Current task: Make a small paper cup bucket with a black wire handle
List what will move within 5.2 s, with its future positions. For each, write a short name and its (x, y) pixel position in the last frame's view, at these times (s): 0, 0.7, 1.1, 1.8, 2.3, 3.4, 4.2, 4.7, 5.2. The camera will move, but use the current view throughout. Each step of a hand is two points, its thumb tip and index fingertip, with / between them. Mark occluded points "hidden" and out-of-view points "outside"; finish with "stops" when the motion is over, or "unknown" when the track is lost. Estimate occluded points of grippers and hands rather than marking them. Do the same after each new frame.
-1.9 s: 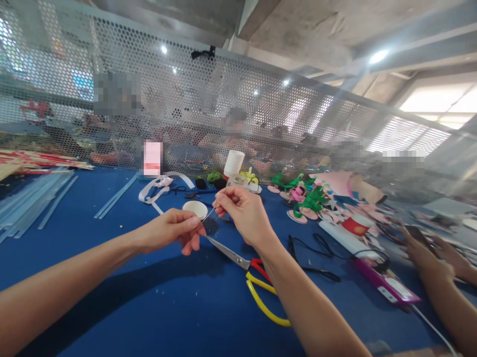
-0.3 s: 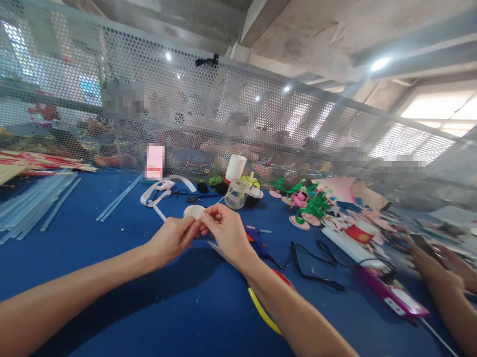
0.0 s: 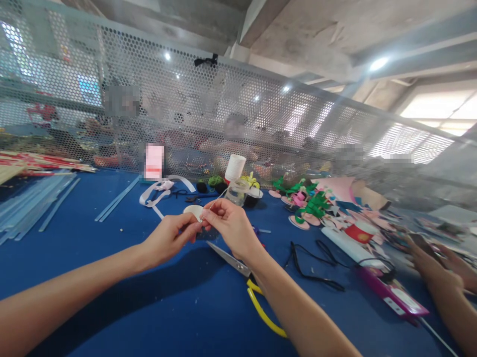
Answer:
thin silver wire: (214, 202) (215, 200) (188, 201) (180, 193) (176, 188) (179, 198) (182, 200) (181, 203) (181, 212)
left hand: (200, 224)/(195, 237) (204, 223)/(200, 233) (195, 206)/(194, 212) (189, 198)/(185, 205) (187, 193)/(183, 201) (189, 199)/(183, 202) (194, 209)/(187, 208) (186, 193)/(181, 196) (183, 190)/(181, 186)
right hand: (202, 211)/(205, 212) (202, 211)/(204, 215) (189, 231)/(188, 236) (188, 230)/(186, 233) (195, 217)/(187, 227) (189, 227)/(185, 232) (186, 227)/(188, 236) (185, 232)/(185, 240) (186, 234)/(185, 242)

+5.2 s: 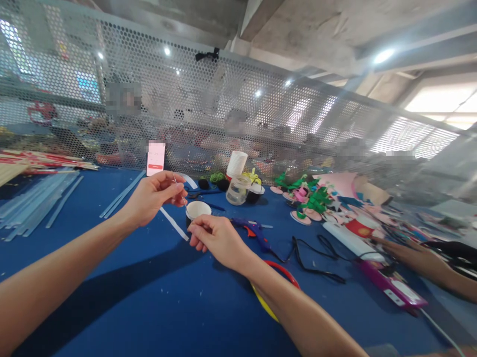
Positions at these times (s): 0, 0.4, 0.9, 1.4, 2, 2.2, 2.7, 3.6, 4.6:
black paper cup with white inside: (198, 213) (198, 213) (198, 213) (198, 213) (198, 213) (198, 213) (198, 213) (170, 192) (154, 196)
thin black cord: hidden hidden hidden hidden hidden hidden hidden (194, 192) (181, 171)
left hand: (187, 186)/(184, 182) (182, 179)/(178, 181) (181, 177)/(181, 180) (182, 182)/(185, 184) (180, 178)/(183, 185) (186, 187)/(188, 188) (192, 188)/(190, 190) (179, 194)/(170, 189) (158, 176)/(152, 174)
right hand: (190, 228)/(189, 236) (193, 218)/(190, 227) (189, 226)/(188, 230) (183, 237)/(182, 241) (180, 225)/(176, 236) (181, 223)/(178, 233) (183, 238)/(187, 245) (207, 221)/(204, 215) (186, 158)/(184, 158)

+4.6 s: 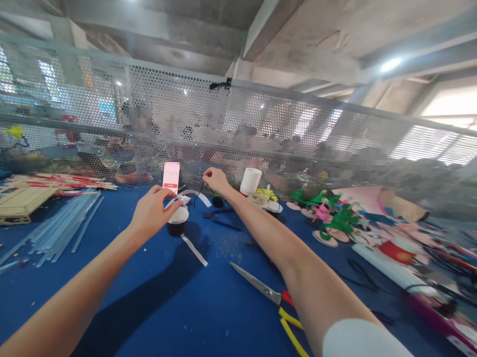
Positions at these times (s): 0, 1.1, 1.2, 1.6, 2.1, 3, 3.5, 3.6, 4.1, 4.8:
thin silver wire: hidden (223, 239) (223, 241) (219, 257) (222, 250) stops
blue hot glue gun: hidden (276, 250) (276, 247) (277, 246) (264, 255) stops
thin black cord: (200, 191) (212, 244) stops
left hand: (181, 200)/(175, 198) (220, 245)/(224, 250) (224, 250)/(229, 255) (230, 252)/(223, 258) (229, 253)/(222, 263) stops
right hand: (204, 177)/(202, 178) (284, 261)/(281, 261) (283, 257)/(281, 252) (265, 254)/(265, 261) (253, 262)/(257, 274) (253, 267)/(250, 269) stops

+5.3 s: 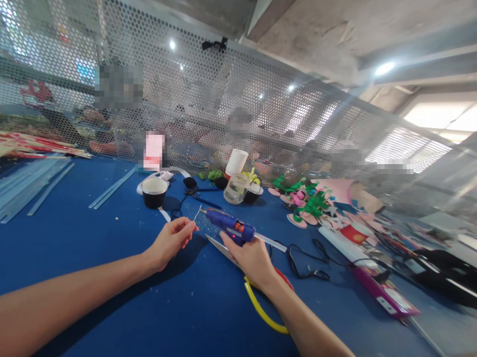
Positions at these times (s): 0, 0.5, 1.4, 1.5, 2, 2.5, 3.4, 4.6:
thin silver wire: (194, 221) (194, 221) (195, 223) (194, 222) (193, 211) (185, 198) (196, 202) (225, 231)
blue hot glue gun: (233, 227) (235, 226) (237, 222) (238, 221) (247, 216) (242, 209) (239, 220) (252, 226)
thin black cord: (177, 207) (177, 207) (177, 207) (177, 207) (177, 207) hidden hidden (189, 198)
left hand: (199, 221)/(197, 232) (199, 222)/(198, 231) (200, 221)/(200, 233) (199, 218)/(199, 230) (198, 216)/(199, 220) (187, 201)/(184, 204) (198, 207)/(193, 209) (179, 209)/(178, 215)
right hand: (222, 232)/(221, 236) (222, 231)/(227, 244) (224, 228)/(224, 243) (224, 228)/(224, 241) (239, 218)/(242, 229) (237, 216)/(238, 225) (242, 220)/(245, 230) (218, 214)/(219, 221)

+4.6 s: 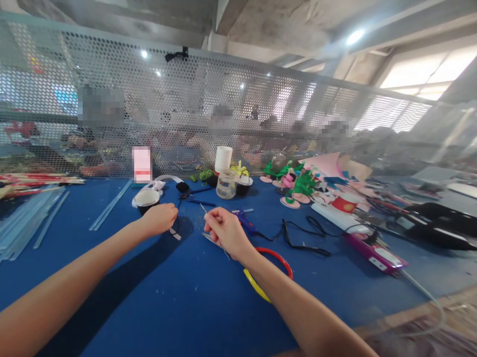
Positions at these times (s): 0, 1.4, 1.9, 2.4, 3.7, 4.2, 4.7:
thin silver wire: (214, 229) (212, 233) (211, 230) (205, 225) (197, 226) stops
thin black cord: (179, 205) (188, 213) (186, 226) (183, 212) (189, 221) stops
left hand: (173, 217)/(173, 222) (196, 229)/(194, 221) (192, 216)/(185, 220) (186, 217)/(183, 219) (189, 217)/(185, 220) stops
right hand: (205, 215)/(207, 221) (203, 215)/(205, 221) (202, 216)/(204, 222) (202, 220)/(201, 219) (197, 226)/(197, 226) (192, 230)/(195, 228) (192, 227)/(196, 231)

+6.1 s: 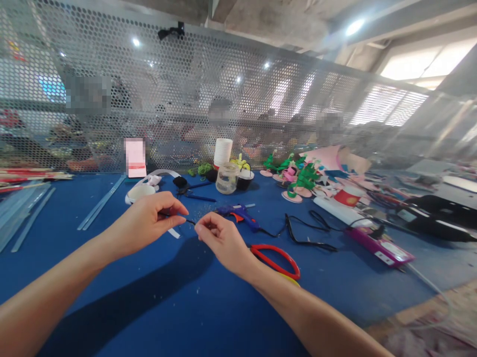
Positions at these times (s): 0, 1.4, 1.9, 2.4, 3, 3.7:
thin silver wire: (194, 223) (195, 223) (193, 228) (195, 225) (192, 228) (191, 233)
thin black cord: (188, 220) (189, 221) (187, 225) (190, 224) (189, 226) (187, 231)
left hand: (187, 217)/(186, 216) (186, 218)/(183, 222) (185, 220)/(182, 225) (187, 225)/(182, 230) stops

